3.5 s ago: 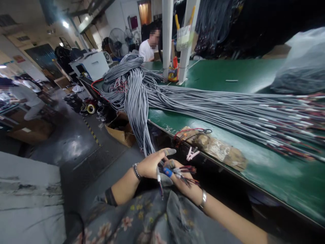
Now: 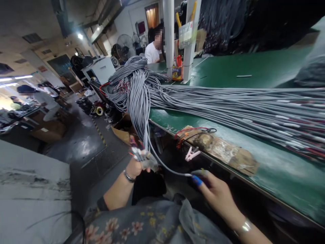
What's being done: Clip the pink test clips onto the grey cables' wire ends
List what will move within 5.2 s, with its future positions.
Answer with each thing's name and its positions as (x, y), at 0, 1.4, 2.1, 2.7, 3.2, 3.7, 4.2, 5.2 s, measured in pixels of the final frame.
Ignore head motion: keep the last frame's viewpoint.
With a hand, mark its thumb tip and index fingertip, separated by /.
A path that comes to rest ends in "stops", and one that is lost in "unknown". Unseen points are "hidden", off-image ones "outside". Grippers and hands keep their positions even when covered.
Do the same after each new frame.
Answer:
bunch of grey cables with coloured wire ends: (146, 139) (151, 140) (153, 142) (157, 140) (156, 140) (156, 141) (156, 142) (154, 141)
left hand: (155, 162)/(156, 162) (177, 162)/(171, 169) (180, 166)/(172, 171) (189, 166)/(181, 169) (187, 168)/(179, 171) (189, 165)/(181, 172) (189, 166)/(181, 172) (185, 164)/(177, 172)
right hand: (193, 177)/(192, 176) (181, 165)/(178, 170) (181, 161)/(180, 166) (198, 146)/(184, 156) (200, 147)/(186, 152) (197, 148)/(187, 153) (199, 146)/(185, 151) (201, 150)/(188, 156)

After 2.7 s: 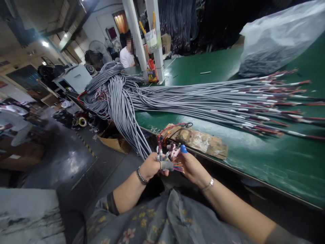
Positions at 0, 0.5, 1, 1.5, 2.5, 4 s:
left hand: (176, 164)/(170, 169) (175, 166)/(169, 171) (175, 164)/(171, 171) (176, 164)/(170, 172) (172, 164)/(167, 172) (173, 171)/(167, 174)
right hand: (180, 144)/(171, 155) (182, 144)/(172, 151) (180, 145)/(173, 152) (181, 143)/(171, 150) (183, 147)/(174, 154) (168, 164)/(166, 163)

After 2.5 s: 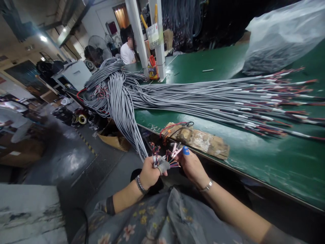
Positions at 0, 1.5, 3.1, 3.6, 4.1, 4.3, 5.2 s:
left hand: (172, 163)/(166, 172) (173, 171)/(167, 173) (175, 162)/(168, 168) (175, 164)/(168, 170) (172, 159)/(167, 166) (172, 160)/(167, 167) (173, 169)/(166, 173)
right hand: (184, 146)/(174, 153) (168, 164)/(166, 162) (184, 145)/(172, 154) (185, 144)/(173, 148) (180, 144)/(171, 149) (180, 144)/(171, 148) (167, 163)/(167, 166)

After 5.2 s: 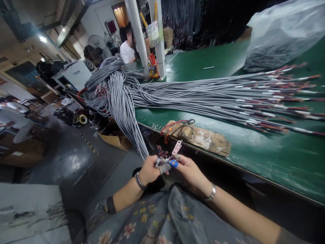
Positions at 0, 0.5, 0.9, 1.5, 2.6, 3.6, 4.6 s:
left hand: (175, 167)/(168, 171) (170, 160)/(167, 168) (174, 159)/(171, 167) (173, 160)/(169, 169) (168, 158)/(165, 166) (173, 158)/(169, 166) (175, 157)/(171, 166)
right hand: (169, 161)/(169, 163) (184, 148)/(173, 153) (185, 143)/(173, 151) (182, 155)/(172, 158) (169, 162)/(170, 165) (182, 142)/(173, 146) (181, 144)/(173, 146)

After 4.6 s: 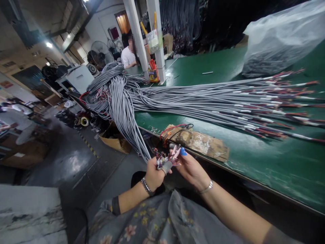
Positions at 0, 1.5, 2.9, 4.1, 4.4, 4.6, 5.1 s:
left hand: (173, 162)/(170, 171) (168, 161)/(168, 169) (172, 177)/(167, 176) (166, 164)/(164, 172) (174, 164)/(171, 171) (173, 164)/(170, 171) (173, 166)/(168, 174)
right hand: (180, 148)/(171, 150) (177, 147)/(173, 150) (165, 168)/(167, 168) (182, 155)/(174, 161) (183, 146)/(171, 153) (181, 146)/(170, 150) (183, 147)/(171, 150)

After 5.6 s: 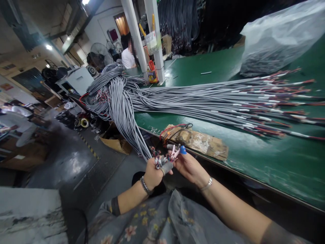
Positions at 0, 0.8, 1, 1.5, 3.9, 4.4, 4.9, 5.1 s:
bunch of grey cables with coloured wire ends: (143, 148) (141, 149) (142, 149) (143, 149) (138, 154) (137, 150) (142, 153) (142, 153)
left hand: (175, 163)/(171, 171) (171, 163)/(168, 172) (173, 162)/(170, 171) (174, 162)/(170, 170) (161, 182)/(165, 174) (160, 162)/(165, 162) unknown
right hand: (179, 147)/(169, 149) (179, 147)/(172, 148) (183, 146)/(171, 151) (178, 145)/(172, 148) (186, 175)/(181, 174) (165, 178)/(165, 179) (170, 176)/(170, 173) (170, 173)/(171, 171)

